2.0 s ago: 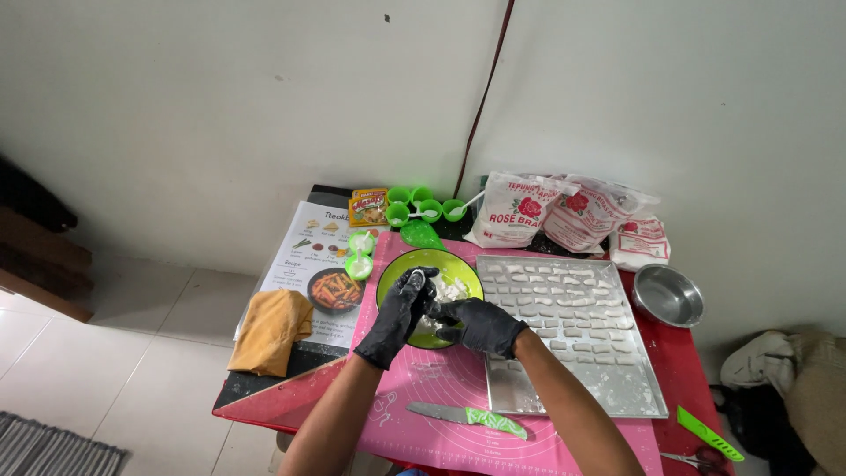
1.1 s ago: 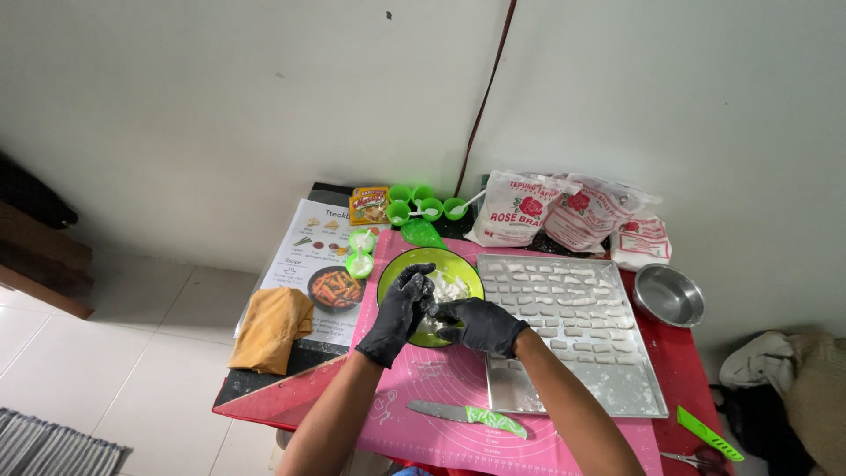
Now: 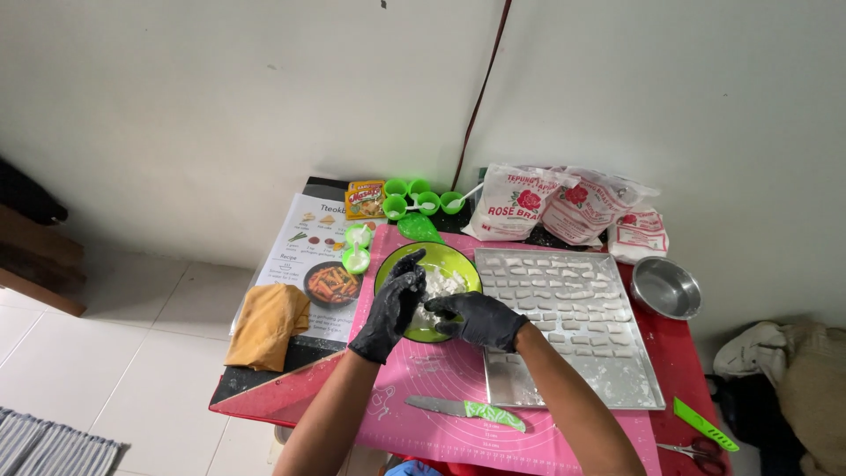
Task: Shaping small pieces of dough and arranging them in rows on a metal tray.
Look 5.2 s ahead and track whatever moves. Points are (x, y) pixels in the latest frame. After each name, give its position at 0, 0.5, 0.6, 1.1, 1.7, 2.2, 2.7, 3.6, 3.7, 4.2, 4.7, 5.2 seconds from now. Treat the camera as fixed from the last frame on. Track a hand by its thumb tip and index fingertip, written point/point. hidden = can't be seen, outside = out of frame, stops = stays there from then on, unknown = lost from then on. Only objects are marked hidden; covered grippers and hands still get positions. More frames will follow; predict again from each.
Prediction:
small white dough piece: hidden (413, 276) (411, 275) hidden hidden (432, 247) (428, 260) (428, 260) (428, 259) (439, 267) hidden hidden
left hand: (415, 278)/(422, 254) (417, 273)/(427, 266) (428, 279)/(425, 265) (425, 278)/(435, 292) (420, 248)/(433, 259) (429, 228)/(440, 219) (454, 252)/(444, 232) (442, 262)/(437, 227) (441, 263)/(437, 230) (407, 228)/(444, 226) stops
right hand: (428, 327)/(426, 308) (443, 313)/(440, 294) (441, 311)/(440, 294) (446, 311)/(441, 295) (446, 289)/(444, 265) (456, 249)/(463, 232) (439, 259)/(447, 237) (451, 266)/(454, 247) (452, 266)/(457, 247) (426, 277)/(434, 249) (445, 263)/(449, 247) (423, 267)/(427, 255)

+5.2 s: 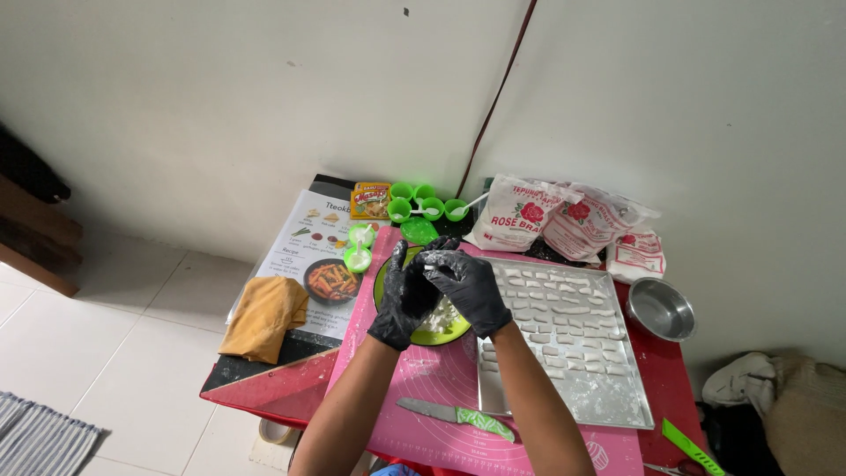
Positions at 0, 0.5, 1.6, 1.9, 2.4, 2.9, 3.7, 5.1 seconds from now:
left hand: (408, 232)/(446, 231) (395, 228)/(428, 220) (415, 275)/(407, 241) (435, 248)/(423, 242) (422, 253)/(458, 246) (427, 252)/(458, 247) (419, 291)/(431, 249) (431, 254)/(471, 259)
right hand: (422, 270)/(427, 259) (401, 282)/(401, 265) (401, 264)/(407, 238) (424, 261)/(428, 229) (478, 248)/(469, 213) (419, 276)/(424, 232) (418, 269)/(431, 223) (441, 267)/(439, 217)

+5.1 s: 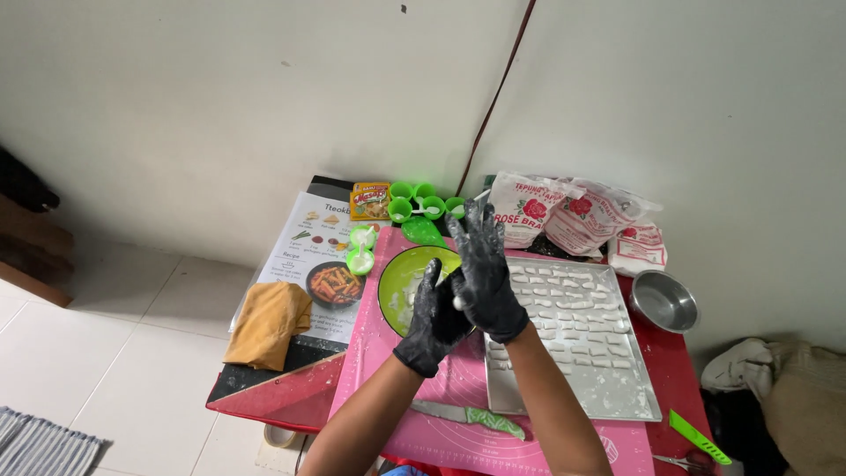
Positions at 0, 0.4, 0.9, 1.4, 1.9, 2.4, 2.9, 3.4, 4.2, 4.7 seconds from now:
left hand: (438, 254)/(478, 258) (400, 325)/(398, 258) (407, 281)/(416, 252) (437, 250)/(479, 256) (402, 272)/(433, 239) (397, 279)/(427, 252) (422, 249)/(470, 252) (428, 258)/(480, 262) (430, 244)/(470, 255) (409, 250)/(461, 251)
right hand: (449, 268)/(447, 217) (460, 274)/(447, 215) (453, 263)/(446, 214) (453, 269)/(451, 224) (428, 264)/(431, 231) (420, 274)/(427, 235) (426, 285)/(438, 226) (450, 271)/(453, 226) (426, 284)/(432, 234) (425, 290)/(431, 236)

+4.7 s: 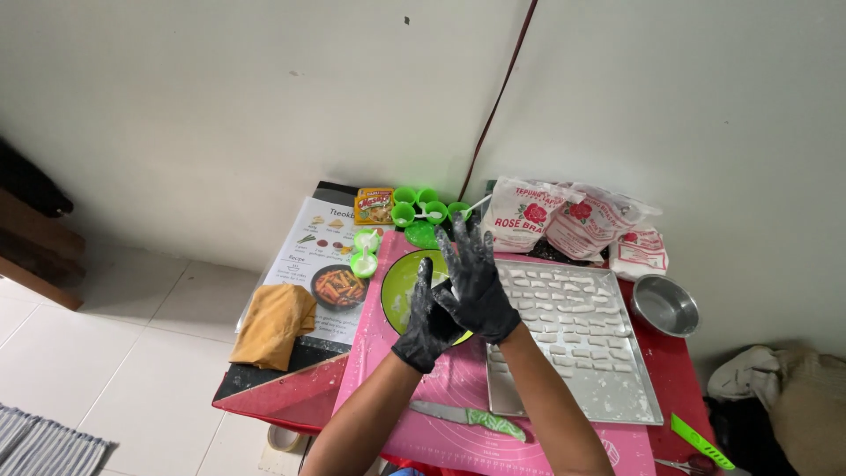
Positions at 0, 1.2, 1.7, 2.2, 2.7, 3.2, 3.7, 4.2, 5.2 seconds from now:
small white dough piece: hidden (415, 281) (419, 284) (425, 287) (437, 329) (429, 394) (434, 392) (443, 388) (443, 388)
left hand: (408, 251)/(459, 251) (381, 253)/(430, 240) (378, 253)/(426, 238) (376, 254)/(421, 242) (425, 301)/(443, 293) (385, 374)/(396, 364) (390, 378)/(401, 370) (390, 379)/(403, 370) (420, 390)/(419, 376)
right hand: (424, 290)/(429, 236) (423, 295)/(457, 241) (418, 302)/(448, 255) (424, 300)/(442, 262) (437, 332)/(441, 315) (427, 389)/(427, 377) (451, 392)/(447, 383) (484, 426)/(473, 410) (451, 447)/(456, 418)

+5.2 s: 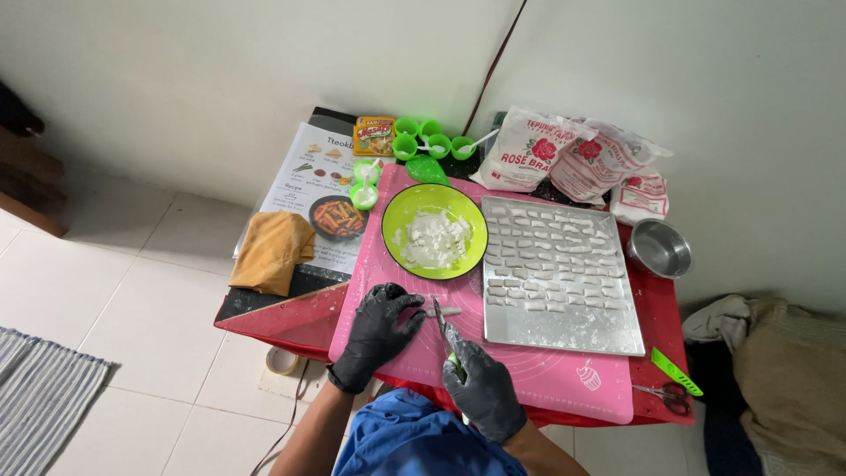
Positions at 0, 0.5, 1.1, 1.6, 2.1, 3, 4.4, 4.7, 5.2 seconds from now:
knife with green patterned handle: (448, 341) (440, 344) (439, 343) (435, 344) (437, 346) (466, 343) (454, 343) (452, 344) (481, 341)
left hand: (422, 312)/(420, 300) (426, 317)/(425, 303) (426, 317)/(424, 303) (426, 317)/(423, 302) (425, 314)/(421, 306) (442, 294)/(439, 290) (439, 316)/(434, 300) (437, 315)/(435, 300) (431, 310)/(430, 292)
right hand: (449, 364)/(454, 339) (437, 366)/(443, 337) (437, 365)/(440, 350) (433, 365)/(436, 348) (435, 365)/(440, 361) (465, 365)/(466, 330) (452, 364)/(454, 334) (451, 364)/(453, 332) (486, 351)/(486, 337)

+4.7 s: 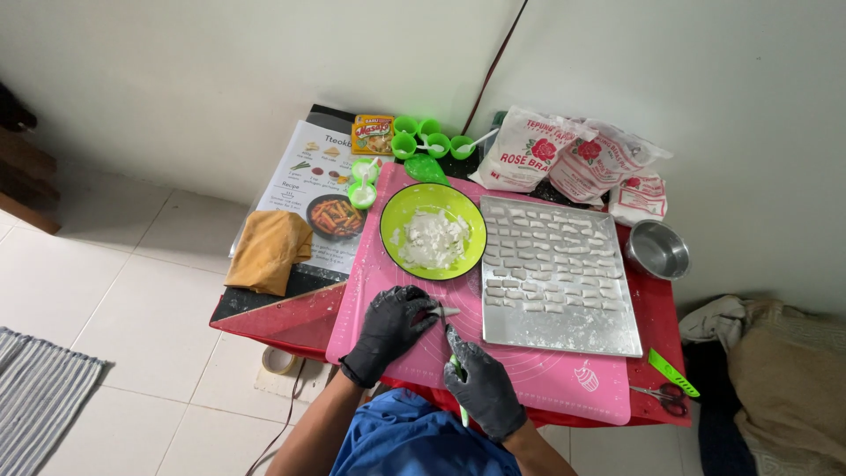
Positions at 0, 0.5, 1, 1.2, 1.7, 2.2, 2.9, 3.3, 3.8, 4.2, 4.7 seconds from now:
small white dough piece: (436, 311) (436, 312) (434, 313) (430, 312) (423, 313) (417, 313) (576, 307) stops
knife with green patterned handle: (451, 345) (480, 342) (447, 357) stops
left hand: (436, 316)/(434, 301) (430, 311)/(429, 293) (409, 293)/(414, 282) (407, 291)/(412, 281) (404, 290)/(410, 282) (401, 289)/(409, 282) (407, 289)/(414, 282) stops
right hand: (450, 365)/(452, 333) (485, 353)/(485, 338) (455, 356)/(457, 348) (442, 335)/(441, 317) (428, 316)/(413, 304) (429, 319)/(421, 315) (571, 313)/(580, 298) (564, 315)/(570, 301) (566, 313)/(574, 301) (511, 349)/(519, 332) (455, 359)/(453, 348)

